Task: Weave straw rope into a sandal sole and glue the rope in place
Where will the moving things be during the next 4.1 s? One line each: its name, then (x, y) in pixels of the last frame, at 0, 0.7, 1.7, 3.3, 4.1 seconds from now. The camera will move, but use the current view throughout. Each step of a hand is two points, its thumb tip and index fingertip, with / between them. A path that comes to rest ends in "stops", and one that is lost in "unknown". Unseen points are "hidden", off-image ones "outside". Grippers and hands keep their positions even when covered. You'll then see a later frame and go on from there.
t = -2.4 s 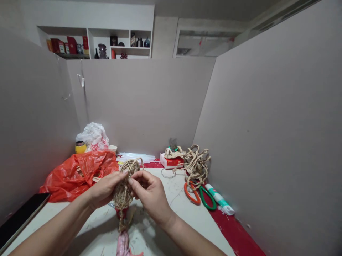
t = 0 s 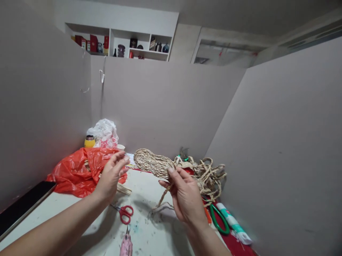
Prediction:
woven straw sandal sole with rope tail: (154, 164) (132, 195) (132, 195) (133, 198) (141, 191)
pink hot glue gun: (126, 245) (126, 245) (126, 245) (187, 227) (168, 180)
left hand: (129, 157)/(127, 152) (140, 174)/(141, 165) (142, 176)/(137, 180) (131, 192)/(132, 186) (132, 193)/(137, 191)
right hand: (169, 167)/(170, 170) (165, 171)/(149, 174) (172, 181)/(143, 180) (188, 254)/(176, 226) (154, 188)/(156, 183)

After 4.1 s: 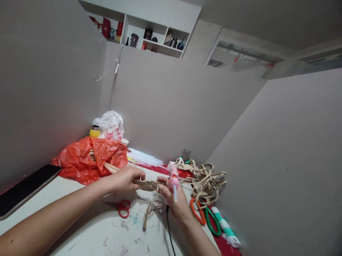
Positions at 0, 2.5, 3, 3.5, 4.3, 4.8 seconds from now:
woven straw sandal sole with rope tail: (145, 186) (166, 173) (162, 175) (168, 173) (157, 175) (163, 181)
pink hot glue gun: (173, 179) (195, 190) (191, 191) (202, 192) (189, 194) (205, 208)
right hand: (159, 184)/(160, 179) (175, 184)/(176, 186) (171, 186)/(173, 187) (178, 185)/(177, 186) (167, 189)/(164, 187) (178, 193)/(182, 191)

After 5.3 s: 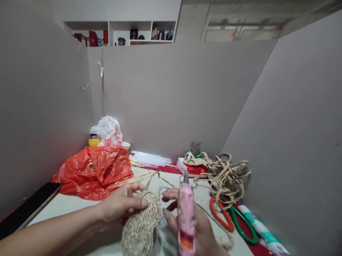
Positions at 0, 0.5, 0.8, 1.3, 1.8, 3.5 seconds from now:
woven straw sandal sole with rope tail: (142, 226) (140, 206) (143, 213) (144, 236) (143, 241) (145, 242)
pink hot glue gun: (198, 210) (188, 202) (189, 203) (185, 221) (181, 219) hidden
left hand: (150, 205)/(146, 194) (148, 200)/(148, 195) (150, 208)/(150, 202) (154, 216)/(154, 217) (155, 220)/(154, 221) (155, 221)/(151, 223)

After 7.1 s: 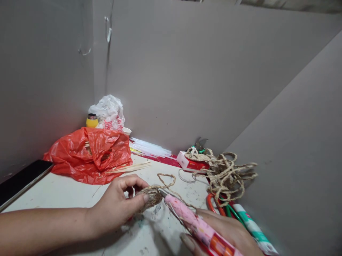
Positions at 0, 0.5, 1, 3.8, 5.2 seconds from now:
woven straw sandal sole with rope tail: (149, 198) (148, 198) (145, 202) (134, 185) (141, 231)
pink hot glue gun: hidden hidden (202, 227) hidden outside
left hand: (151, 197)/(150, 198) (148, 193)/(148, 192) (149, 194)/(146, 190) (142, 171)/(139, 168) (156, 213)/(158, 193)

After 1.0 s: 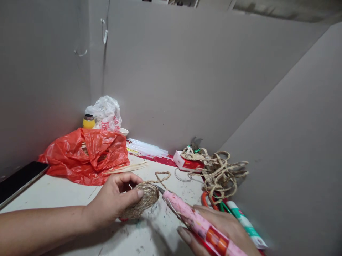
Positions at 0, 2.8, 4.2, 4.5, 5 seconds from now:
woven straw sandal sole with rope tail: (142, 201) (131, 184) (137, 229) (138, 232) (136, 233)
pink hot glue gun: (195, 223) hidden outside stops
left hand: (145, 193)/(143, 190) (139, 170)/(135, 168) (151, 210)/(153, 192) (152, 214)/(155, 201) (150, 215)/(151, 203)

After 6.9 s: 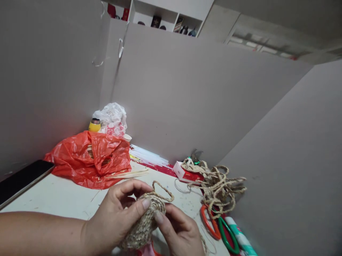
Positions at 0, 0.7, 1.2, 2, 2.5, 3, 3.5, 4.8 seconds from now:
woven straw sandal sole with rope tail: (143, 223) (148, 228) (147, 234) (145, 240) (143, 234) (140, 234) (138, 229) (162, 212)
left hand: (151, 203)/(150, 195) (150, 210)/(156, 199) (149, 214)/(157, 212) (149, 222)/(157, 222) (150, 211)/(152, 210) (154, 208)/(151, 208) (151, 195)/(148, 197) (136, 166)/(140, 172)
right hand: (154, 213)/(149, 217) (159, 213)/(156, 221) (156, 217)/(154, 229) (152, 224)/(150, 228) (170, 217)/(165, 205) (168, 219)/(164, 213) (160, 220)/(159, 206) (176, 202)/(175, 187)

